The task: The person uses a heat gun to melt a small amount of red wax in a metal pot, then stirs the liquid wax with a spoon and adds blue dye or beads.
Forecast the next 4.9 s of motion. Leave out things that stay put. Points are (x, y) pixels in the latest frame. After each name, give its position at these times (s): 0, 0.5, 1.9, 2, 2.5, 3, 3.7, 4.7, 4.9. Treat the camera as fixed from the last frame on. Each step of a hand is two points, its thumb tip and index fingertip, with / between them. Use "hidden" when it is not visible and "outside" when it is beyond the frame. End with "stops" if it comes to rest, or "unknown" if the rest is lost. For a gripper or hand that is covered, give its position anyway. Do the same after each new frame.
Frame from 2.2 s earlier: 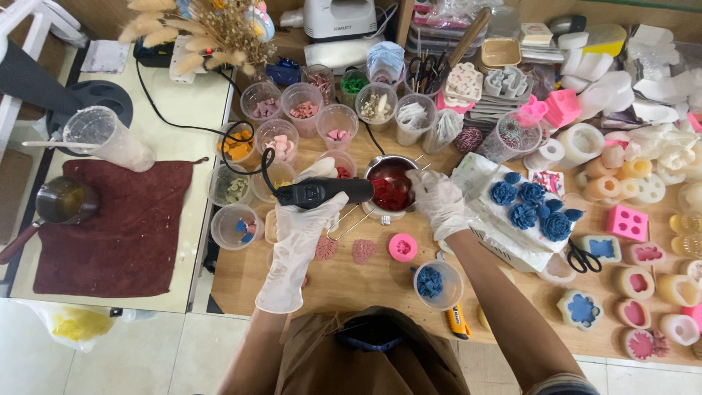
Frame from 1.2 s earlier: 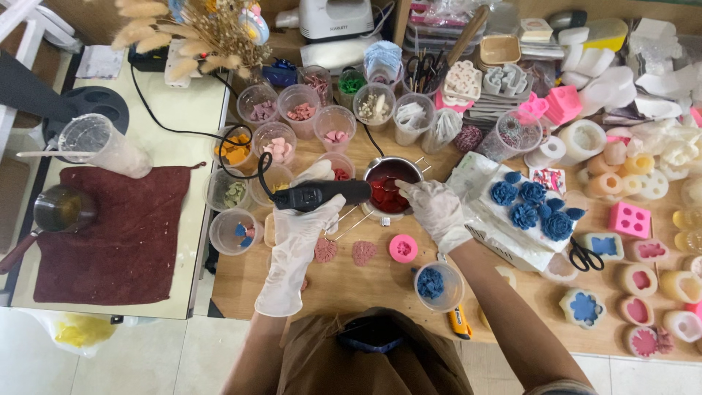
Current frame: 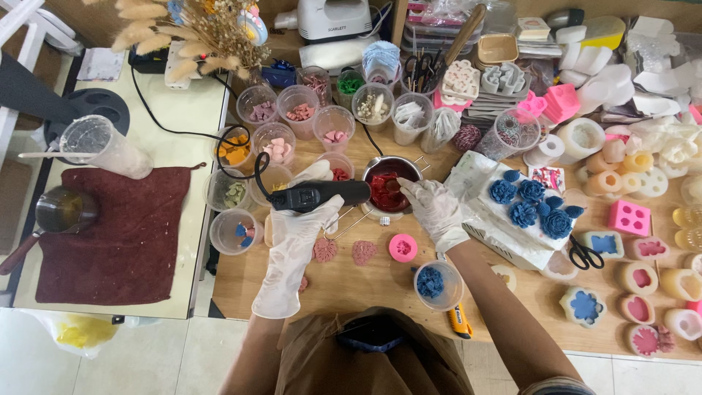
black heat gun: (319, 195) (319, 196) (321, 198) (320, 199) (313, 203) (314, 208) (250, 208) (281, 196) (311, 188)
small metal spoon: (396, 187) hidden (397, 194) (397, 191) (392, 204) hidden hidden hidden hidden
clear plastic cup of red wax pieces: (335, 169) (335, 169) (335, 169) (335, 169) (335, 169) (335, 169) (323, 177) (484, 123) (495, 186)
left hand: (338, 203)/(324, 169) (338, 204)/(323, 171) (340, 208)/(325, 174) (338, 209)/(323, 174) (333, 211)/(314, 177) (335, 212)/(316, 178) (263, 213)/(239, 181) (281, 203)/(265, 171) (322, 193)/(310, 162)
right hand: (404, 191)/(400, 178) (397, 194)/(392, 180) (404, 211)/(403, 204) (408, 205)/(405, 199) (417, 190)/(443, 166) (341, 223)/(340, 170) (327, 188)/(308, 139) (498, 126)/(573, 61) (512, 175)/(548, 111)

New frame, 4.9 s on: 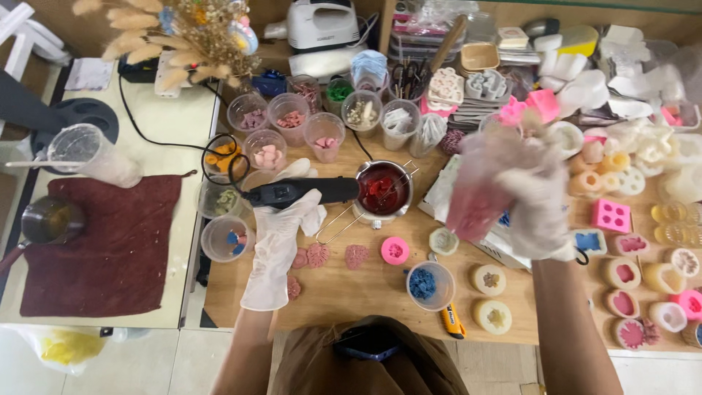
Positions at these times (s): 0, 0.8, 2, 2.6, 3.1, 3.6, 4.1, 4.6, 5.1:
clear plastic cup of red wax pieces: (480, 189) (414, 198) (421, 220) (421, 224) (418, 219) (419, 215) (420, 217) (425, 217) (426, 213)
left hand: (314, 197)/(302, 167) (322, 198)/(308, 167) (329, 202)/(316, 173) stops
right hand: (495, 177)/(528, 117) (397, 213)/(406, 173) (399, 208)/(409, 181) (400, 210)/(413, 183) (396, 216)/(404, 187) (393, 213)/(399, 184) (396, 215)/(401, 185) (404, 214)/(418, 182) (407, 210)/(417, 180)

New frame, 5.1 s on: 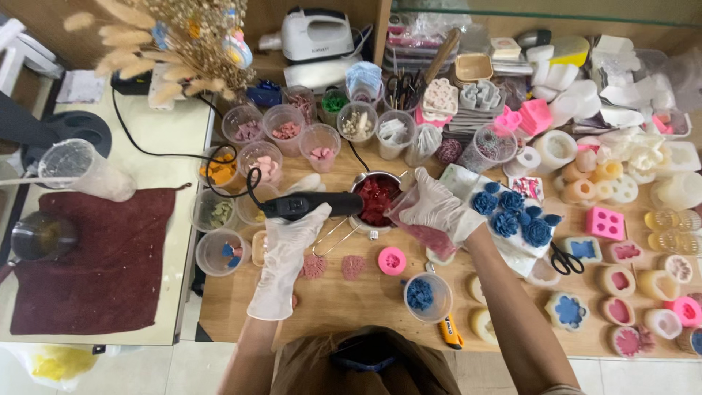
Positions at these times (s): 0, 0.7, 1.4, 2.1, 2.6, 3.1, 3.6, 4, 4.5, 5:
black heat gun: (313, 205) (316, 208) (311, 209) (306, 215) (303, 220) (295, 211) (278, 206) (293, 223) (270, 216) (271, 215)
clear plastic cup of red wax pieces: (422, 223) (425, 229) (420, 220) (310, 154) (312, 179) stops
left hand: (327, 212)/(314, 184) (329, 213)/(317, 185) (327, 215)/(313, 186) (320, 222)/(305, 193) (318, 224)/(301, 199) (314, 212)/(299, 193) (284, 208)/(281, 196) (264, 217)/(264, 199) (274, 223)/(278, 197) (268, 218)/(278, 194)
right hand: (404, 220)/(413, 190) (402, 221)/(411, 190) (419, 217)/(434, 193) (308, 177)/(310, 158) (310, 178)/(309, 160) (313, 237)/(282, 159) (79, 285)/(112, 284) (84, 275)/(93, 281) (67, 270)/(66, 270) (49, 250)/(55, 251)

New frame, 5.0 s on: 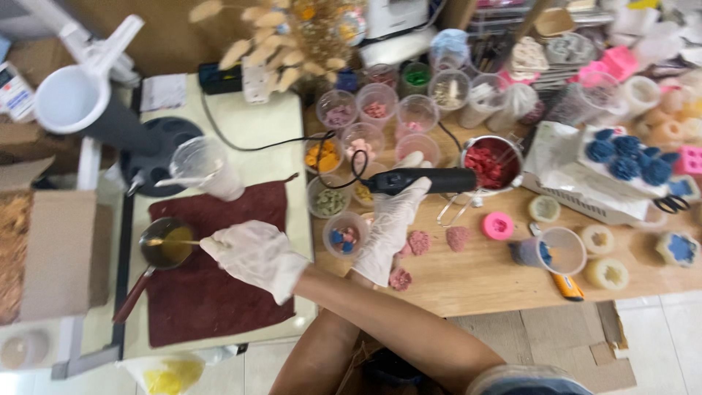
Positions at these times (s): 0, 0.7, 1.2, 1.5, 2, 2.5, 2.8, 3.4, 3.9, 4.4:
black heat gun: (421, 181) (429, 170) (444, 167) (440, 166) (441, 165) (441, 161) (445, 159) (437, 161) stops
small metal spoon: (175, 242) (399, 186) (507, 159) (511, 157) (501, 159) (497, 156) (495, 155) (490, 151) (493, 149) (494, 147)
left hand: (424, 183)/(421, 160) (435, 172)/(423, 150) (455, 172)/(433, 146) (451, 172)/(429, 147) (454, 170)/(431, 144) (457, 166)/(434, 141) (460, 164)/(437, 138) (451, 167)/(431, 140) stops
right hand: (214, 245)/(214, 247) (581, 148)/(553, 148) (516, 161)/(515, 150) (530, 160)/(521, 154) (519, 157)/(514, 154) (499, 155)/(500, 153) (496, 165)/(497, 159) (513, 146)/(508, 148) (503, 141)/(502, 142) (507, 138)/(504, 141)

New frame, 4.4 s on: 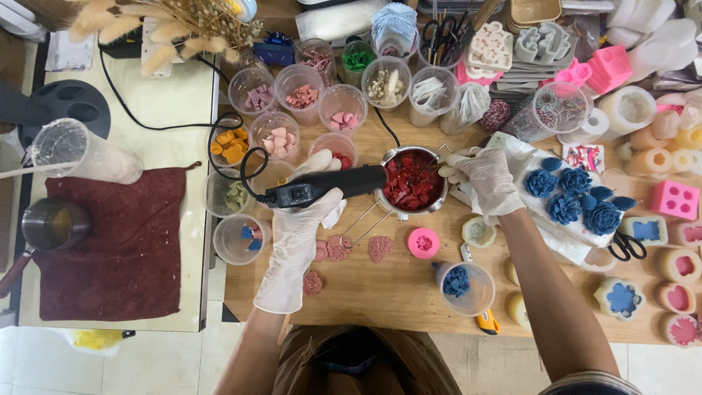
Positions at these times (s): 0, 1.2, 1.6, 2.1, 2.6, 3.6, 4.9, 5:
black heat gun: (326, 185) (323, 186) (321, 188) (317, 189) (321, 187) (323, 160) (330, 166) (329, 166)
small metal spoon: (434, 165) (419, 166) (416, 168) (410, 167) (411, 168) (405, 169) hidden hidden
left hand: (338, 197)/(325, 161) (335, 196)/(318, 160) (334, 197)/(318, 162) (331, 198)/(315, 162) (333, 195)/(319, 161) (342, 168)/(335, 138) (347, 175)/(340, 143) (346, 174)/(338, 144)
right hand: (450, 157)/(448, 158) (424, 158)/(426, 160) (429, 149)/(427, 154) (425, 146)/(423, 154) (424, 134)/(423, 136) (412, 162)/(411, 162) (425, 213)/(425, 203) (424, 213)/(424, 202)

